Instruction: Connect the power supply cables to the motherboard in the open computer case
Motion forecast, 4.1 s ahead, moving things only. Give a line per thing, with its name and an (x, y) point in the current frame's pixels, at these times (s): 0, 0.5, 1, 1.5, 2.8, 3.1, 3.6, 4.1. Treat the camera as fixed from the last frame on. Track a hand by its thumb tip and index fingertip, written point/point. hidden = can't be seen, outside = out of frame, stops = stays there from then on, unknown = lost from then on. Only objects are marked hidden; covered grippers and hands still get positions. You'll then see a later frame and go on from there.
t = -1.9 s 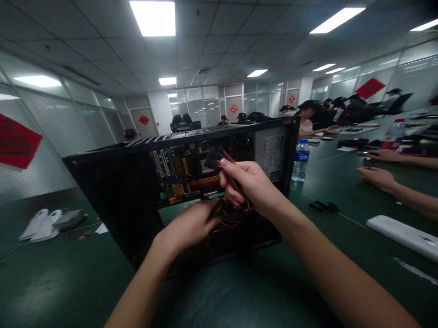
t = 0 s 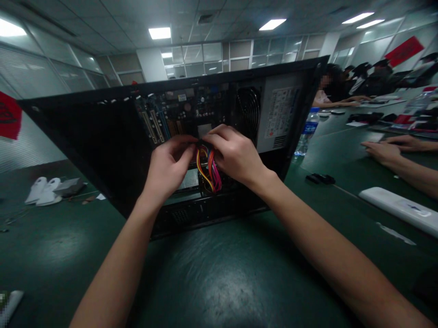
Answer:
multicolored power cable bundle with black connector: (208, 162) (208, 176) stops
left hand: (197, 148)/(199, 141) (198, 166)/(202, 162) (199, 168)/(206, 168) (200, 169)/(204, 169) (199, 168)/(201, 170) (199, 167)/(200, 170) (195, 166)/(195, 171) (198, 167)/(197, 172)
right hand: (213, 148)/(202, 142) (221, 167)/(219, 164) (215, 168)/(212, 164) (214, 168)/(210, 162) (208, 163)/(208, 164) (210, 169)/(209, 166) stops

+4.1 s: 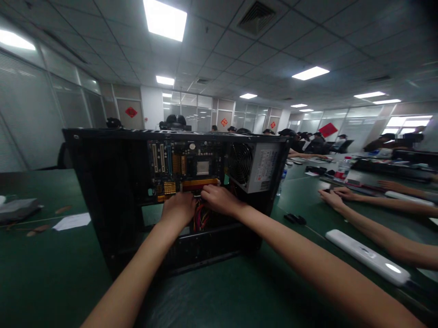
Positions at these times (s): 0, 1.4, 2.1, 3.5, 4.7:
left hand: (194, 199)/(191, 204) (197, 197)/(193, 201) (196, 202)/(194, 205) (196, 193)/(195, 199) (212, 209)/(202, 220)
right hand: (205, 201)/(204, 199) (213, 196)/(213, 196) (210, 202)/(211, 202) (206, 205)/(208, 207) (205, 199)/(209, 199)

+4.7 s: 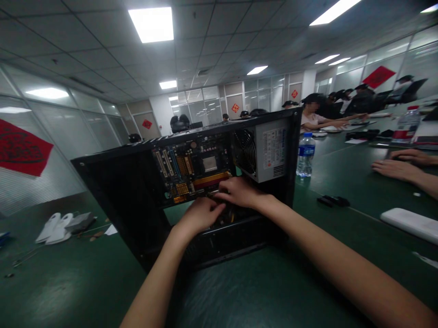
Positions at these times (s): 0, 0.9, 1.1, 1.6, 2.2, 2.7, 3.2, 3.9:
multicolored power cable bundle with black connector: (220, 202) (184, 205) (186, 205) (240, 184) (243, 176) (228, 194) (220, 199) (218, 203)
left hand: (224, 204)/(218, 216) (171, 169)/(179, 193) (171, 166)/(181, 197) (226, 210)/(221, 180) (202, 229)/(210, 228) (204, 222)/(212, 204) (203, 208)/(212, 184) (212, 217)/(224, 183)
right hand: (218, 194)/(222, 194) (207, 233)/(215, 223) (212, 253)/(225, 230) (228, 200)/(237, 204) (228, 182)/(239, 193) (220, 193)/(228, 199) (214, 203)/(224, 209) (215, 206)/(214, 211)

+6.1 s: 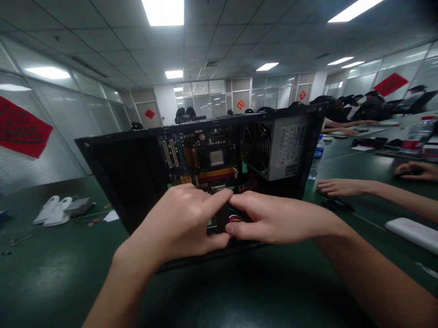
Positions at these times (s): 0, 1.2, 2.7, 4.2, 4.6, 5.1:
multicolored power cable bundle with black connector: (230, 217) (224, 195) (216, 205) stops
left hand: (220, 225)/(231, 197) (216, 202)/(222, 175) (211, 198)/(211, 207) (211, 196)/(209, 204) (211, 197)/(209, 205) (213, 199)/(210, 206)
right hand: (226, 230)/(229, 229) (224, 202)/(213, 200) (220, 195)/(217, 191) (221, 193)/(218, 189) stops

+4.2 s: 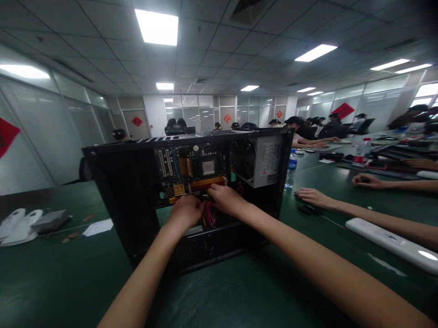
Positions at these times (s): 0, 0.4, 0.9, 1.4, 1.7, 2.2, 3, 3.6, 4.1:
right hand: (213, 201)/(210, 198) (216, 202)/(212, 198) (215, 202)/(211, 196) (219, 195)/(218, 195) (220, 195)/(220, 198) stops

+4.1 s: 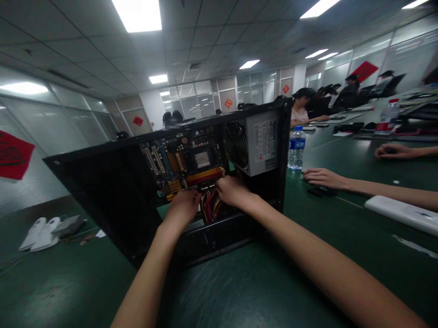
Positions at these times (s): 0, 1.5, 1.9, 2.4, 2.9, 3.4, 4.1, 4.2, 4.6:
multicolored power cable bundle with black connector: (207, 200) (210, 194) (197, 181) (214, 165) (209, 189) (208, 187) (211, 189) (211, 193) (208, 190)
left hand: (201, 194)/(201, 199) (214, 201)/(206, 208) (205, 183)/(200, 184) (183, 180)/(184, 190) (196, 199)/(195, 169) (197, 199)/(196, 163) (209, 221)/(196, 176) (213, 228)/(203, 182) (206, 213)/(200, 181)
right hand: (219, 189)/(220, 191) (217, 185)/(217, 188) (203, 181)/(199, 185) (204, 165)/(189, 191) (201, 159)/(195, 206) (201, 160)/(208, 209) (195, 187)/(209, 233) (194, 194)/(215, 238) (197, 221)/(200, 212)

